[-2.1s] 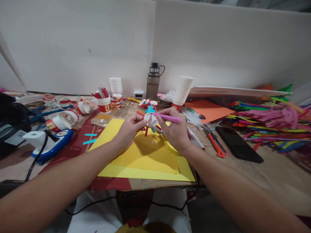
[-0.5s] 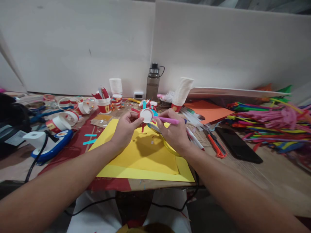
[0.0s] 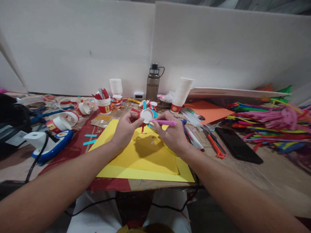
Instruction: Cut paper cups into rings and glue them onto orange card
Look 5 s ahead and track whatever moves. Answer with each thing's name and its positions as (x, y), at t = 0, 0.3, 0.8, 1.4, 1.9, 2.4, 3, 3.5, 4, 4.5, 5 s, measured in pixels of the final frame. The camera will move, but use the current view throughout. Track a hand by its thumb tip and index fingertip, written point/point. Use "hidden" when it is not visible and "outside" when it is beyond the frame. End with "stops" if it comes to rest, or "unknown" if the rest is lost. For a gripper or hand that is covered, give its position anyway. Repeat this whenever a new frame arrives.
pink marker: (165, 122) (165, 122) (169, 120) (167, 122) (165, 123) (167, 123) (171, 120) stops
round paper cup craft with red and blue strips: (147, 116) (148, 117) (151, 120) (152, 122) (152, 121) (150, 118) (151, 118) (152, 120) stops
left hand: (144, 118)/(141, 117) (145, 119)/(142, 118) (147, 119)/(146, 122) (149, 121)/(147, 124) (148, 120)/(146, 123) (147, 119)/(144, 121) (147, 118)/(144, 120) (149, 121)/(146, 121) stops

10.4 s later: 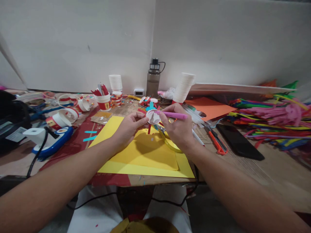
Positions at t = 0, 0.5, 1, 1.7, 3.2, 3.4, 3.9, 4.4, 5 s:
right hand: (158, 113)/(163, 114) (160, 113)/(165, 116) (160, 114)/(165, 117) (160, 114)/(165, 116) (157, 117)/(161, 119) (157, 116)/(161, 118) (156, 118)/(159, 120) (158, 115)/(161, 117) (159, 115)/(163, 117)

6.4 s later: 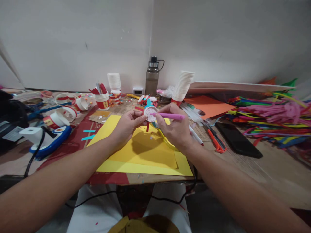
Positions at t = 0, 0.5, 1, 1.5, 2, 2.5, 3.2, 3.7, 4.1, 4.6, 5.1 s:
pink marker: (169, 116) (172, 115) (172, 113) (163, 119) (163, 120) hidden hidden hidden (163, 123) stops
round paper cup craft with red and blue strips: (151, 114) (148, 111) (147, 110) (136, 106) (136, 106) (145, 112) (150, 114) (147, 113) (133, 104) (131, 103) (134, 100)
left hand: (147, 116)/(145, 117) (145, 112)/(143, 114) (143, 112)/(140, 113) (133, 106)/(131, 107) (133, 106)/(132, 107) (141, 111)/(141, 112) (146, 115)/(144, 115) (145, 115)/(144, 118) (132, 107)/(130, 109) (129, 107)/(128, 108) (134, 100)/(129, 101)
right hand: (156, 114)/(160, 116) (157, 113)/(161, 114) (159, 110)/(161, 111) (158, 120)/(159, 116) (154, 122)/(157, 115) (154, 113)/(152, 116) (155, 115)/(157, 121) (153, 115)/(154, 121) (168, 106)/(164, 109) (167, 110)/(164, 112) (162, 113)/(161, 118)

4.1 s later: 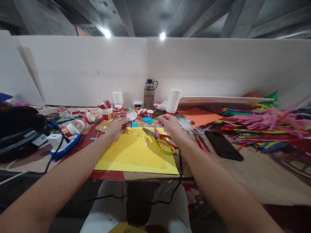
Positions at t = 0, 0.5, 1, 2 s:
round paper cup craft with red and blue strips: (132, 116) (130, 115) (133, 113) (127, 107)
left hand: (130, 118)/(129, 120) (128, 118)/(127, 119) (133, 113)/(129, 113) (126, 108)/(124, 111)
right hand: (159, 117)/(157, 119) (158, 120)/(157, 122) (154, 123)/(154, 127) (141, 112)/(143, 105)

